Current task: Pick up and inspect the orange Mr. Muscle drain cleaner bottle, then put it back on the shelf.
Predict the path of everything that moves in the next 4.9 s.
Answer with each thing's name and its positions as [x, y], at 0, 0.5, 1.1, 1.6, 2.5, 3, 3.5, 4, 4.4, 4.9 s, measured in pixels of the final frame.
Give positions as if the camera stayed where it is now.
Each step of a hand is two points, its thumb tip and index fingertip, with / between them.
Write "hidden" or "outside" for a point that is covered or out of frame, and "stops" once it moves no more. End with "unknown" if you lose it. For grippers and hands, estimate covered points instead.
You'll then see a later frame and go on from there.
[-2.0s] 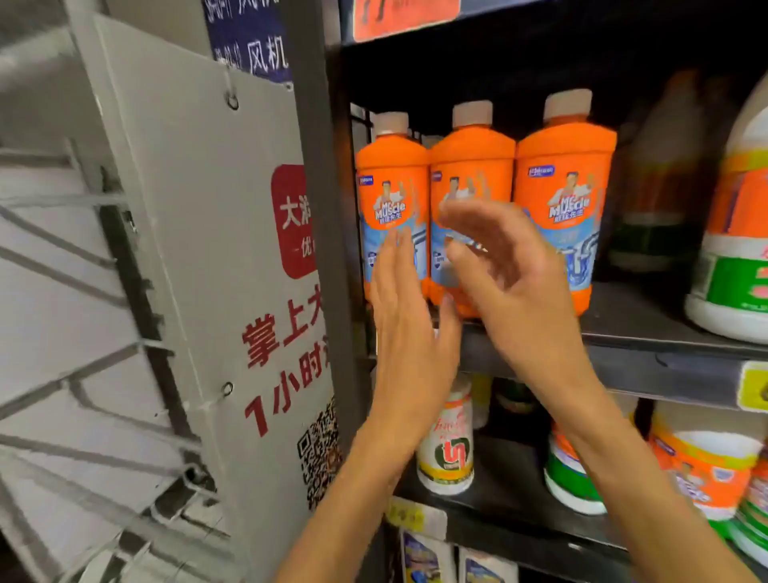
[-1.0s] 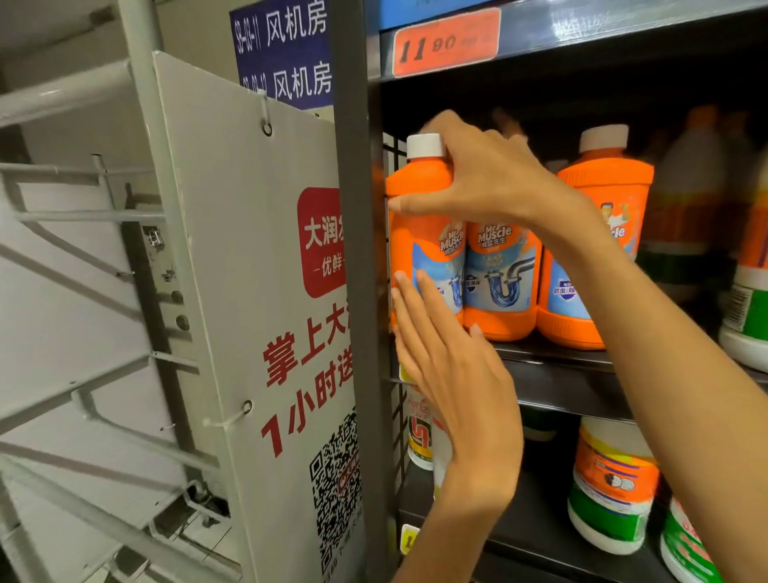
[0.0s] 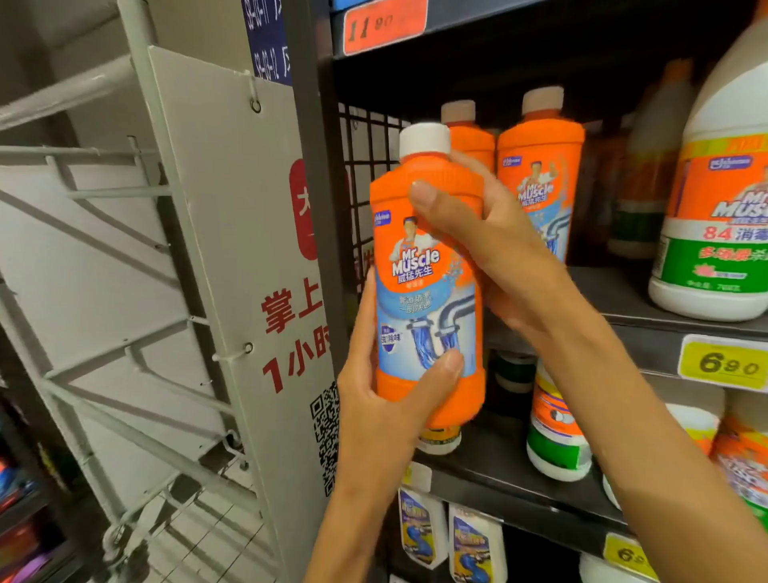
orange Mr. Muscle drain cleaner bottle: [427, 282] [459, 369] [411, 373] [412, 390] [408, 428] [406, 424] [404, 421] [394, 392] [407, 371] [416, 361]
left hand: [459, 361]/[392, 275] [462, 417]/[459, 384] [410, 420]/[422, 390] [380, 407]/[421, 383] unknown
right hand: [406, 199]/[415, 160] [438, 262]/[424, 255] [388, 297]/[403, 257] [417, 278]/[397, 266] [425, 285]/[397, 298] unknown

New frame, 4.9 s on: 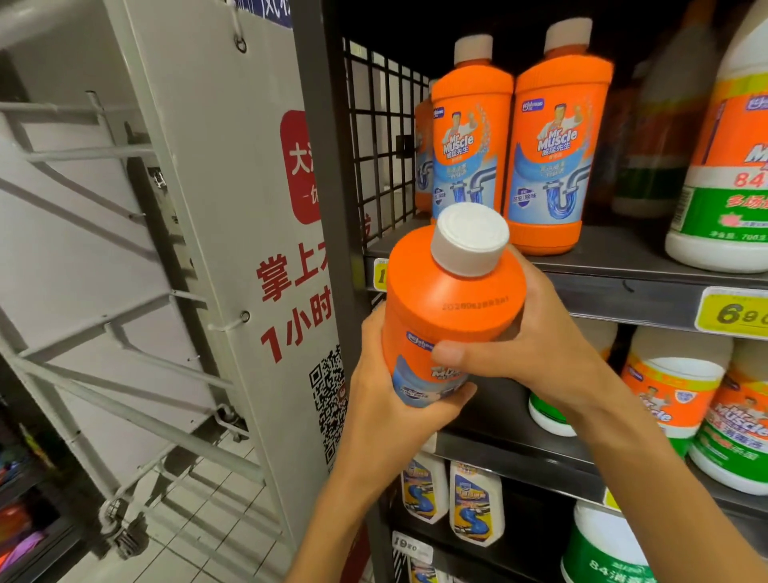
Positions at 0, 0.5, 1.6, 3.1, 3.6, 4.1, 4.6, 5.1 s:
orange Mr. Muscle drain cleaner bottle: [446, 313] [460, 321] [453, 297] [397, 152] stops
orange Mr. Muscle drain cleaner bottle: [469, 142] [469, 142] [469, 142] [469, 142] [469, 142] [469, 142] [466, 142] [490, 155]
left hand: [473, 387]/[417, 297] [493, 397]/[469, 336] [477, 346]/[453, 312] [441, 231]/[361, 175] [414, 227]/[381, 182] [426, 221]/[383, 172] [488, 221]/[417, 169] [524, 277]/[458, 196]
right hand: [435, 348]/[437, 235] [444, 233]/[431, 225] [465, 189]/[437, 176] [402, 99]/[425, 68] [385, 131]/[412, 67] [439, 68]/[513, 67] [428, 102]/[509, 66] [477, 88]/[529, 37]

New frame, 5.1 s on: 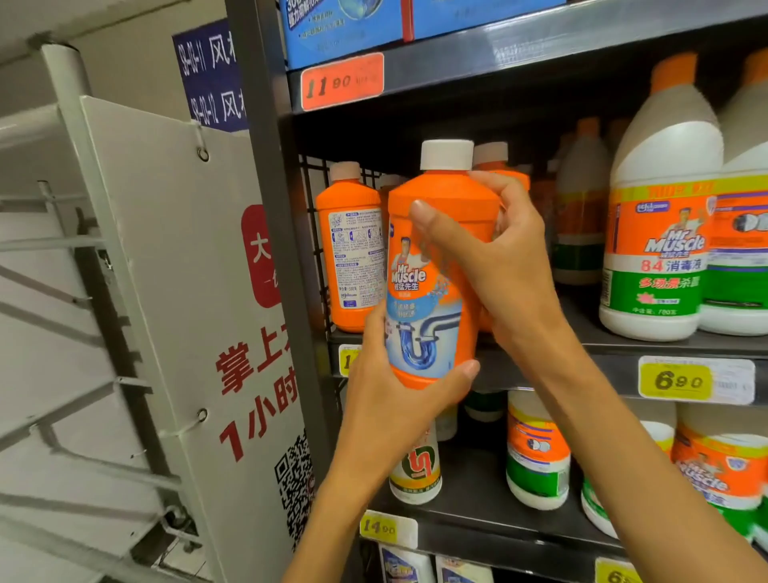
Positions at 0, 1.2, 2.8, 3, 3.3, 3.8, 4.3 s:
orange Mr. Muscle drain cleaner bottle: [437, 267] [454, 425] hidden hidden hidden [463, 398] [462, 365]
left hand: [481, 370]/[414, 291] [431, 434]/[461, 400] unknown
right hand: [419, 217]/[457, 172] [468, 291]/[410, 291] unknown

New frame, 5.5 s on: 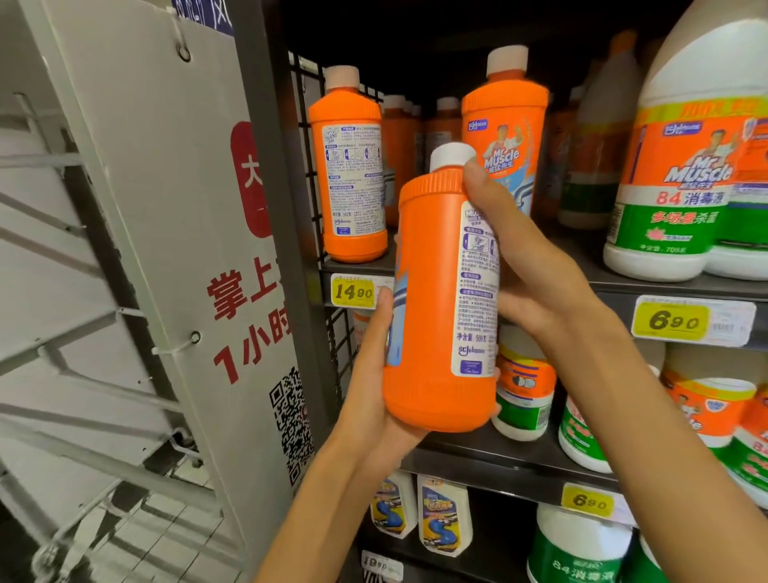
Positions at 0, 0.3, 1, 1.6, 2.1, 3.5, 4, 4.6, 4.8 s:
orange Mr. Muscle drain cleaner bottle: [446, 292] [449, 256] [450, 181] [422, 173] [417, 167] stops
orange Mr. Muscle drain cleaner bottle: [503, 150] [503, 150] [503, 150] [503, 150] [503, 150] [514, 163] [540, 270] [632, 318] [653, 316]
left hand: [392, 302]/[450, 295] [482, 304]/[424, 250] [445, 233]/[395, 192] [451, 241]/[391, 180] [452, 236]/[370, 191] [563, 283]/[490, 204] [580, 367]/[553, 311] [659, 408]/[594, 340] [675, 379]/[617, 326]
right hand: [462, 179]/[437, 200] [427, 164]/[435, 182] [440, 80]/[452, 115] [423, 138]/[459, 76] [396, 145]/[454, 76] [498, 132]/[531, 80] [549, 149]/[484, 181] [722, 166]/[538, 199] [668, 179]/[624, 201]

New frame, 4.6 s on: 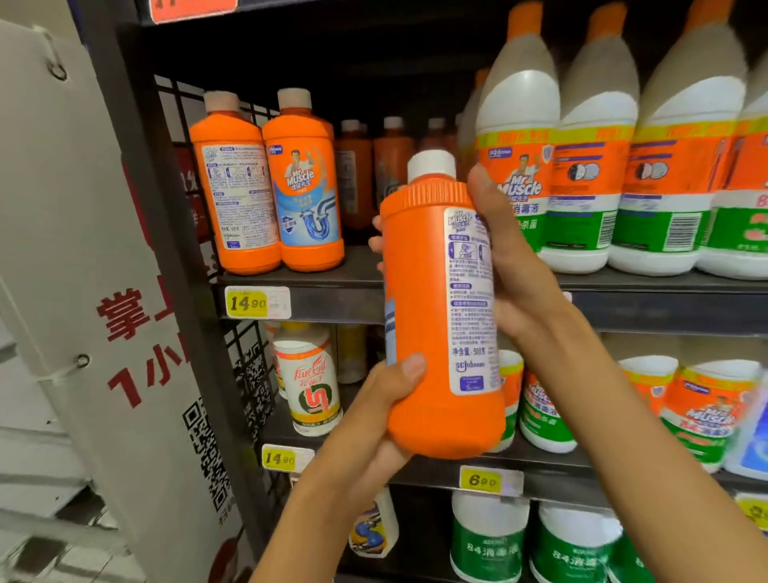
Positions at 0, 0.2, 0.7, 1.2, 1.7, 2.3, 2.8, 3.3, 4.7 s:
orange Mr. Muscle drain cleaner bottle: [442, 309] [452, 306] [415, 331] [379, 347] [429, 318] [433, 329] [433, 281] [439, 234] [369, 182]
left hand: [435, 378]/[442, 331] [455, 354]/[448, 318] [363, 352]/[441, 338] [328, 343]/[395, 333] [403, 330]/[455, 329] [445, 372]/[480, 339] [444, 398]/[431, 322] [473, 355]/[422, 265] [387, 251]/[341, 203]
right hand: [460, 185]/[386, 212] [445, 195]/[432, 213] [441, 211]/[384, 233] [388, 224]/[381, 249] [452, 186]/[415, 204] [438, 193]/[400, 236] [425, 217]/[417, 206] [419, 220]/[444, 153] [367, 170]/[395, 136]

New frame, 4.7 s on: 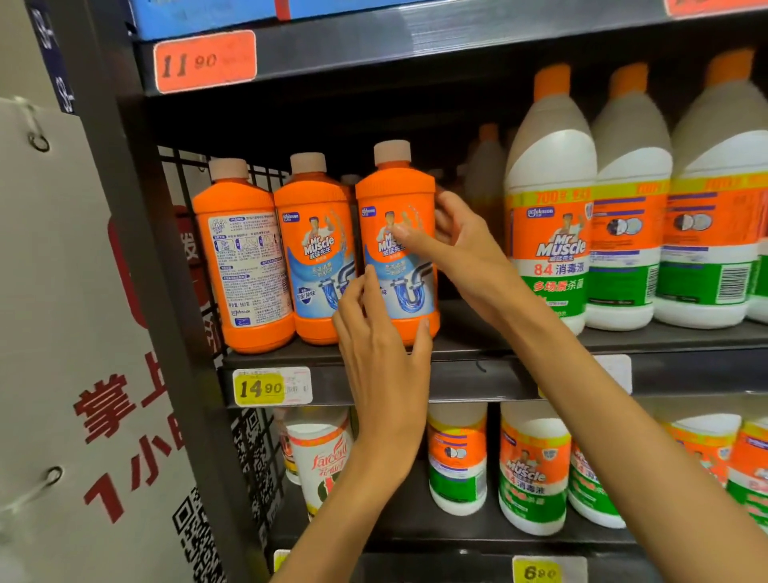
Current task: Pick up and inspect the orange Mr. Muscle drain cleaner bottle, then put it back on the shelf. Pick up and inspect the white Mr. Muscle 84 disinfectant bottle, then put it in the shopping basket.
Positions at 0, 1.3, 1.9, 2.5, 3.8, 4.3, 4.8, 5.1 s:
white Mr. Muscle 84 disinfectant bottle: [550, 210] [577, 240] [543, 412] [558, 458] [576, 518] [576, 534] [576, 554] [596, 511]
left hand: [418, 317]/[365, 268] [621, 333]/[573, 288] [520, 475]/[556, 416] [515, 523]/[553, 475] outside/[611, 528] unknown
right hand: [394, 233]/[415, 194] [581, 155]/[553, 165] [591, 218]/[493, 242] [586, 241]/[527, 264] [561, 283]/[511, 305] unknown

